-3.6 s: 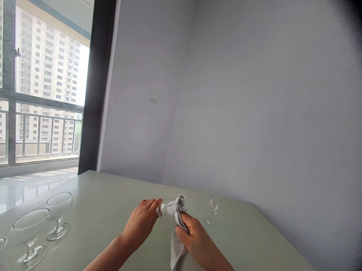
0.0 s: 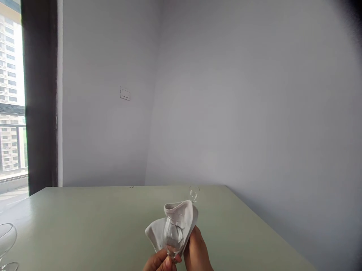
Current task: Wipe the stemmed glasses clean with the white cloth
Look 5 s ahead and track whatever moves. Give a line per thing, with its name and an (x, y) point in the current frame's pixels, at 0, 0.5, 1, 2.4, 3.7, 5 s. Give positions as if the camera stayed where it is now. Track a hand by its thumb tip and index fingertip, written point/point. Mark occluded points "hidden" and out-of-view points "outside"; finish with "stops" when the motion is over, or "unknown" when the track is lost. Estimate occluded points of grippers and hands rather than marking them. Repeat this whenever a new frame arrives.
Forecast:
white cloth: (175, 222) (170, 236) (166, 228) (160, 261) (162, 258) (162, 246)
clear stemmed glass: hidden (163, 231) (165, 229) (156, 226) (148, 223) (135, 238)
right hand: (184, 221)/(172, 227) (175, 227)/(168, 237) (163, 239)/(164, 235) (158, 243)/(150, 251) (162, 256)/(157, 255) (157, 252)/(158, 256)

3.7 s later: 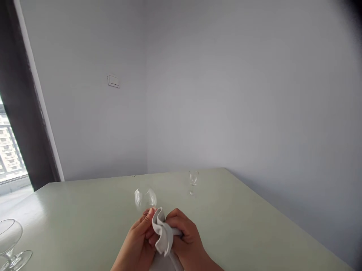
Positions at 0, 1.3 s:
white cloth: (163, 237) (164, 226)
clear stemmed glass: (148, 209) (137, 222)
left hand: (154, 208)/(152, 223) (156, 217)/(148, 220)

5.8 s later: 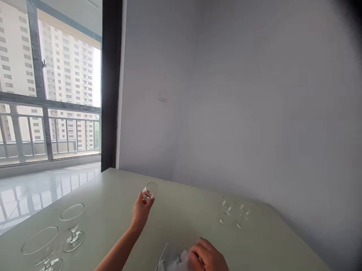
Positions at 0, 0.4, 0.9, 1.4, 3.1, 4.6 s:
white cloth: (174, 260) (170, 253) (195, 232) (195, 225) (201, 236) (195, 239)
clear stemmed glass: (148, 194) (171, 201) (172, 203) (180, 212) (190, 237) hidden
left hand: (152, 197)/(150, 195) (175, 205)/(173, 202) (173, 208)/(172, 206) (179, 211)/(180, 209) (190, 237)/(189, 244) unknown
right hand: (191, 248)/(187, 256) (180, 263)/(178, 255) (201, 213)/(202, 217) (198, 219)/(194, 217) (206, 253)/(202, 247) (193, 221)/(186, 222)

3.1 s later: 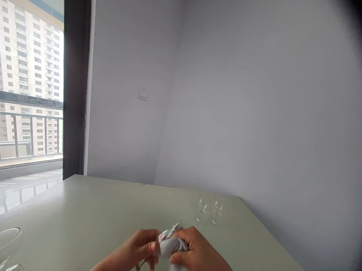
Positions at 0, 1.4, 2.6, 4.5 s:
white cloth: (172, 244) (167, 248) (163, 247) (151, 236)
clear stemmed glass: (161, 247) hidden (149, 249) hidden
right hand: (176, 262)/(172, 257) (166, 228)/(160, 229) outside/(150, 246) (148, 251)/(144, 237)

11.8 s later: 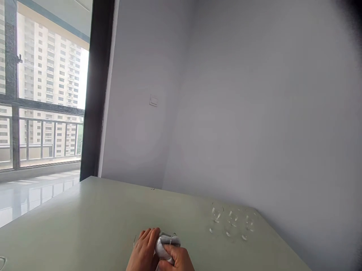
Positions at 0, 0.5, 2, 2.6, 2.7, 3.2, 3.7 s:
white cloth: (167, 247) (177, 259) (207, 252) (189, 257) (190, 253) (179, 235) (178, 251)
clear stemmed glass: (157, 247) (166, 262) (181, 264) (171, 253) (167, 235) (165, 241) (167, 256)
left hand: (152, 249)/(161, 233) (169, 270)/(167, 270) (169, 265)/outside (167, 250)/(175, 255) (164, 238)/(170, 234) (162, 250)/(165, 233) (157, 268)/(169, 245)
right hand: (158, 266)/(155, 262) outside/(180, 264) (208, 238)/(202, 238) (188, 232)/(190, 251) (188, 226)/(191, 238) (182, 238)/(175, 241) outside/(168, 270)

